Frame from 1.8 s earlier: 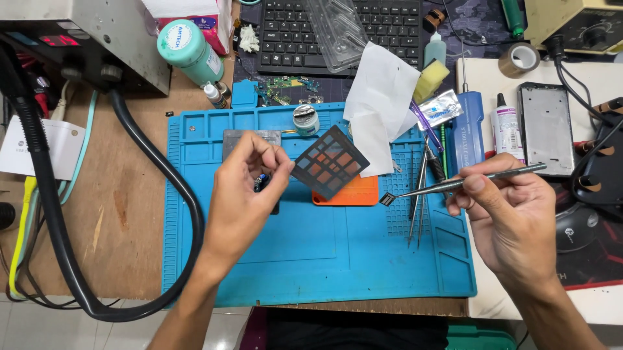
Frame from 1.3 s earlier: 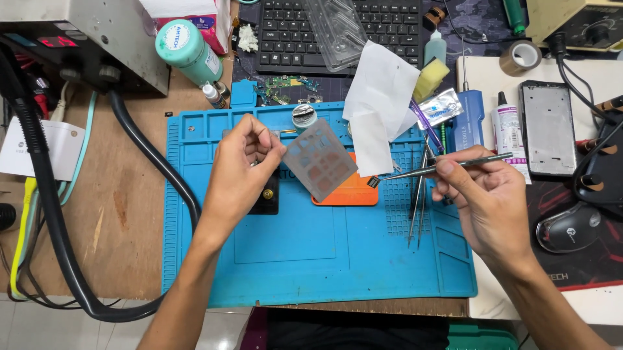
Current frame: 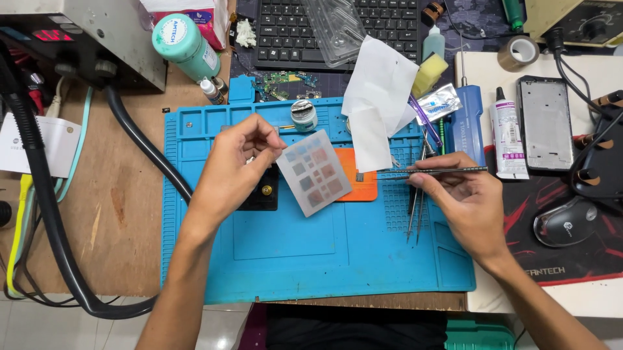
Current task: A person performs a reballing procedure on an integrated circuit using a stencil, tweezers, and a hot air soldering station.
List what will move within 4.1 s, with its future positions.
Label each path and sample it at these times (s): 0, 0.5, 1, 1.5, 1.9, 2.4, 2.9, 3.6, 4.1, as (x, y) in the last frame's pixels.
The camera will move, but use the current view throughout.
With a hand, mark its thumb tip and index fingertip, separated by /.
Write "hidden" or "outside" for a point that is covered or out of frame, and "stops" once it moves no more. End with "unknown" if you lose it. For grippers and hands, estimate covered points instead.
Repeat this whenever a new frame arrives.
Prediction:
metal reballing stencil: (313, 173) (328, 176) (330, 176) (329, 176) (329, 176) (332, 180) (337, 186) (329, 178) (330, 176)
metal tweezers: (432, 172) (446, 166) (459, 136) (457, 132) (446, 139) (489, 122) (449, 149) (413, 186) (413, 176)
small folded white tissue: (370, 139) (370, 139) (370, 139) (370, 139) (366, 139) (377, 119) stops
left hand: (278, 148)/(279, 144) (294, 157)/(308, 150) (306, 166)/(317, 148) (312, 161)/(322, 146) (311, 162)/(322, 147) (332, 150)/(334, 143) (346, 151)/(356, 144) (330, 219)/(317, 150) (319, 216)/(317, 149)
right hand: (418, 176)/(420, 161) (430, 161)/(430, 151) (445, 127)/(445, 125) (439, 123)/(441, 119) (428, 132)/(431, 127) (461, 114)/(465, 105) (437, 141)/(436, 124) (400, 164)/(408, 137) (444, 160)/(439, 152)

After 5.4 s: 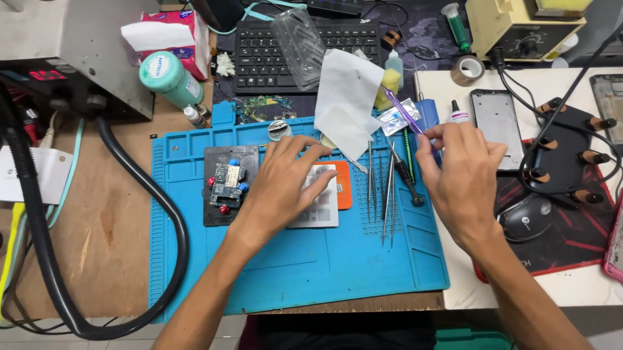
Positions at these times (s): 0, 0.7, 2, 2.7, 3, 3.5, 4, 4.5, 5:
purple toothbrush: (407, 117) (330, 179) (398, 34) (382, 117) (375, 146) (334, 177) (344, 193) (341, 203) (353, 197)
small squeeze bottle of green liquid: (393, 65) (393, 65) (396, 58) (348, 150) (318, 173) (286, 183) (285, 186) (267, 189) (284, 186)
left hand: (330, 175)/(331, 154) (341, 170)/(343, 179) (355, 168)/(363, 172) (357, 178)/(334, 144) (324, 188)/(314, 160) (290, 199)/(286, 166) (288, 199)/(290, 168) (263, 193)/(270, 172) (288, 186)/(291, 170)
right hand: (422, 141)/(427, 141) (338, 211)/(333, 206) (389, 62)/(407, 51) (348, 158)/(356, 131) (361, 171)/(361, 152) (368, 188)/(352, 194) (367, 209)/(359, 201) (365, 224)/(356, 207) (375, 219)/(367, 202)

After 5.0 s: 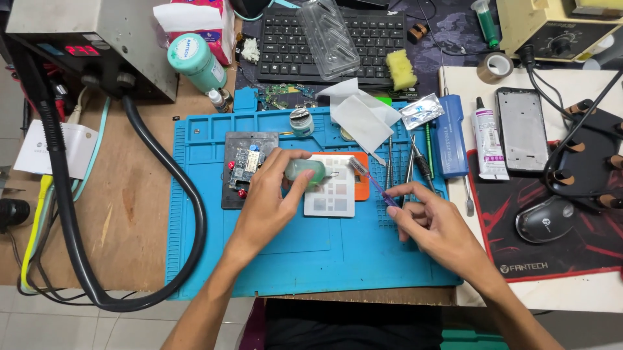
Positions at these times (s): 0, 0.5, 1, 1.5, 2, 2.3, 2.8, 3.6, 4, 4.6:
purple toothbrush: (376, 186) (378, 185) (380, 183) (388, 184) (375, 163) (363, 154) (374, 176) (364, 187) (362, 194) (402, 138)
small squeeze bottle of green liquid: (306, 172) (303, 170) (315, 179) (320, 174) (310, 181) (280, 171) (289, 169) stops
left hand: (310, 172)/(313, 157) (306, 170)/(310, 156) (317, 178)/(322, 164) (320, 172)/(324, 158) (315, 194)/(298, 172) (289, 179)/(276, 156) (293, 195)/(280, 189) (310, 208)/(307, 191) (310, 209)/(309, 191) (306, 210)/(302, 189)
right hand: (393, 211)/(385, 194) (394, 210)/(386, 193) (398, 210)/(390, 194) (404, 210)/(397, 195) (387, 191)/(379, 180) (382, 174)/(361, 169) (393, 195)/(376, 172) (397, 206)/(365, 180) (397, 205)/(368, 183) (411, 165)/(401, 147)

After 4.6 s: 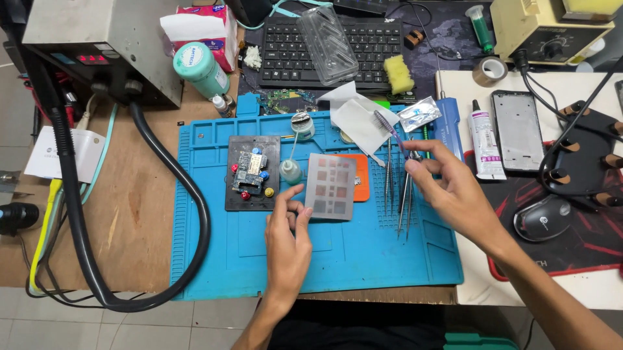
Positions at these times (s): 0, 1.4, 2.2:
metal reballing stencil: (330, 187) (338, 201) (320, 211)
purple toothbrush: (399, 139) (393, 169) (363, 147)
left hand: (307, 210)/(303, 190) (326, 229)/(317, 208) (316, 243)/(295, 216)
right hand: (409, 165)/(399, 148) (391, 188)/(390, 176) (357, 212)/(359, 144)

